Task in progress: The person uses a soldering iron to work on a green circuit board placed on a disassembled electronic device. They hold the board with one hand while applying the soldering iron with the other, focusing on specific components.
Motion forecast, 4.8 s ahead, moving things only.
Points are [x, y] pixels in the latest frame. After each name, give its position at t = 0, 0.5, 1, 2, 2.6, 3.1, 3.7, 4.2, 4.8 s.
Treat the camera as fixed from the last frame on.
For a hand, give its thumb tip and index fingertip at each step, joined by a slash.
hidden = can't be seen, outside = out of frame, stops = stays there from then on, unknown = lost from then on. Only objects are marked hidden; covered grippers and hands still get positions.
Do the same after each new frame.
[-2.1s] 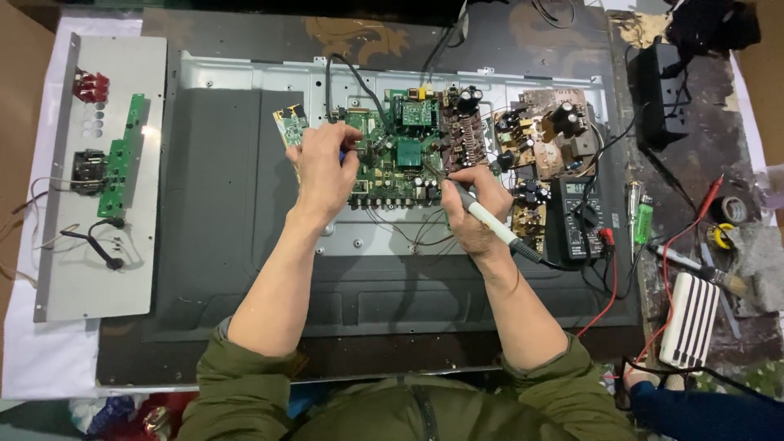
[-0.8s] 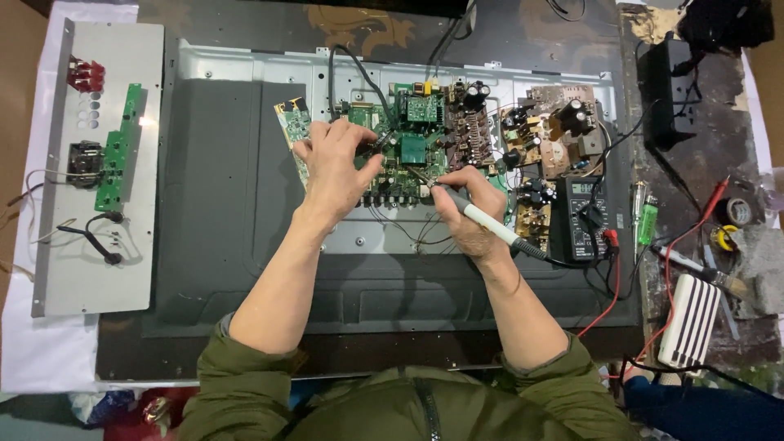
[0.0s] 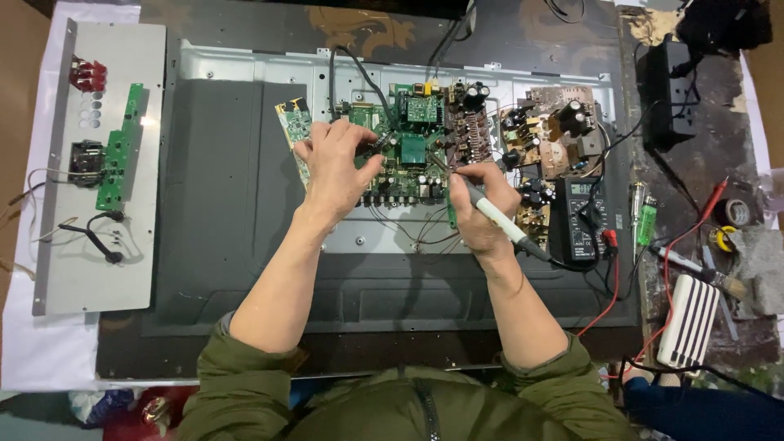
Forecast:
white-handled soldering iron: [491, 212] [494, 213] [492, 211] [494, 215] [468, 218] [463, 224] [478, 215] stops
right hand: [454, 173]/[458, 173] [458, 175]/[460, 179] [459, 173]/[460, 177] [463, 173]/[460, 180] [435, 178]/[443, 176] [434, 183]/[439, 185] [449, 174]/[454, 178] stops

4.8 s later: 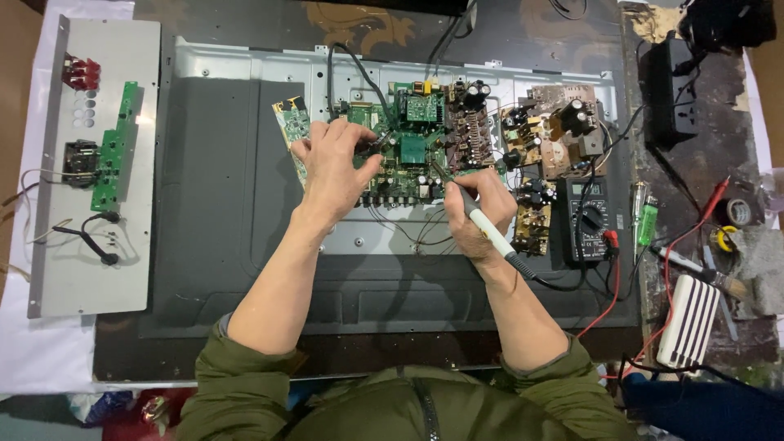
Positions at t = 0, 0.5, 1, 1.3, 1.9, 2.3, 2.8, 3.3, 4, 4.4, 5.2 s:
white-handled soldering iron: [480, 219] [483, 222] [487, 226] [476, 219] [472, 218] [474, 218] [493, 218] [508, 220] [493, 216] [494, 219] [485, 214]
right hand: [453, 178]/[454, 184] [454, 178]/[453, 188] [454, 181]/[453, 186] [436, 186]/[439, 183] [429, 186]/[434, 180] [432, 185]/[436, 179] [456, 179]/[453, 180] [472, 176]/[469, 181] [461, 174]/[460, 180] [462, 178]/[460, 183] [453, 171]/[458, 173]

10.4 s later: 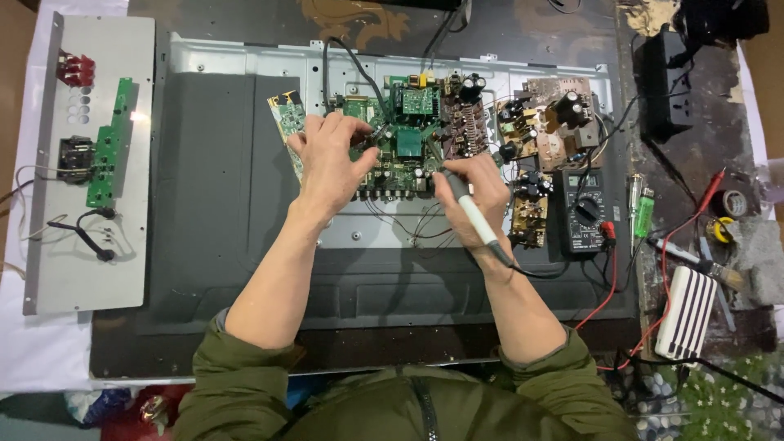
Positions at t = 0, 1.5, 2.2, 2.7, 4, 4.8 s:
white-handled soldering iron: [472, 211] [509, 178] [507, 175] [507, 175] [510, 183] [458, 212]
left hand: [379, 152]/[367, 136] [300, 75]/[306, 62] [257, 37]/outside [313, 76]/[314, 43] [373, 153]/[372, 133] [374, 156]/[373, 134]
right hand: [438, 171]/[443, 166] [474, 157]/[464, 156] [470, 152]/[464, 156] [469, 152]/[464, 159] [471, 155]/[464, 153] [428, 175]/[435, 164]

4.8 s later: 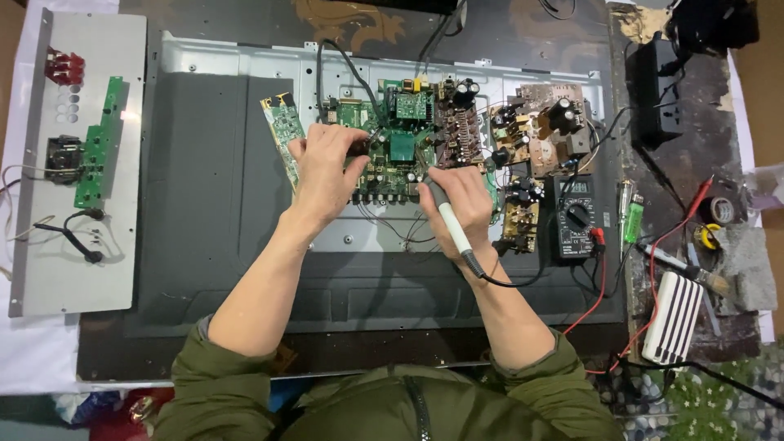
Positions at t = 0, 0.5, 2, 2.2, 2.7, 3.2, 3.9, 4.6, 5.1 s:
white-handled soldering iron: [450, 218] [452, 222] [472, 212] [456, 218] [462, 215] [460, 215] [470, 206] [497, 220] [491, 216]
left hand: [367, 159]/[366, 138] [368, 159]/[366, 137] [368, 160]/[366, 137] [369, 161]/[366, 137] [370, 161]/[366, 138] [370, 161]/[366, 138] [371, 158]/[366, 134] [135, 98]/outside unknown
right hand: [421, 181]/[428, 169] [424, 183]/[426, 175] [442, 172]/[442, 168] [430, 179]/[433, 171] [434, 177]/[437, 170] [433, 178]/[435, 171] [431, 178]/[443, 160] [496, 227]/[499, 204] [511, 230]/[480, 221]

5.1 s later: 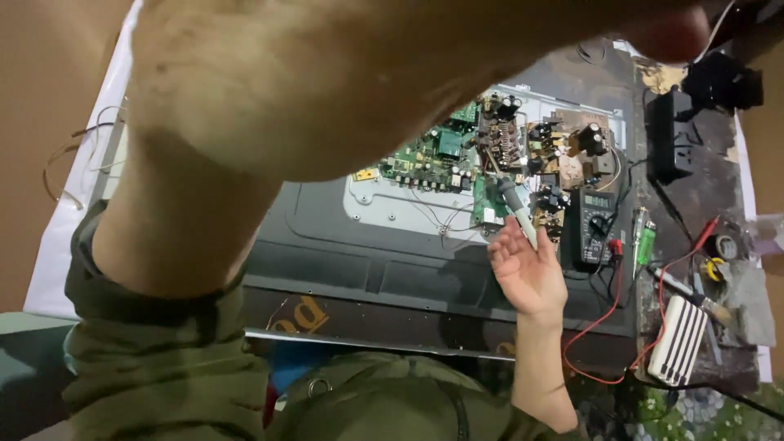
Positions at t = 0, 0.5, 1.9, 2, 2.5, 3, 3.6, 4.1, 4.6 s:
white-handled soldering iron: [522, 217] [523, 217] [635, 255] stops
right hand: [541, 228]/[513, 218] [515, 220]/[524, 209] [487, 178]/[499, 166] [482, 171]/[494, 162] [471, 143]/[485, 134] [477, 147]/[487, 143] [479, 144]/[486, 144] [510, 145]/[506, 144] [507, 151]/[505, 149]

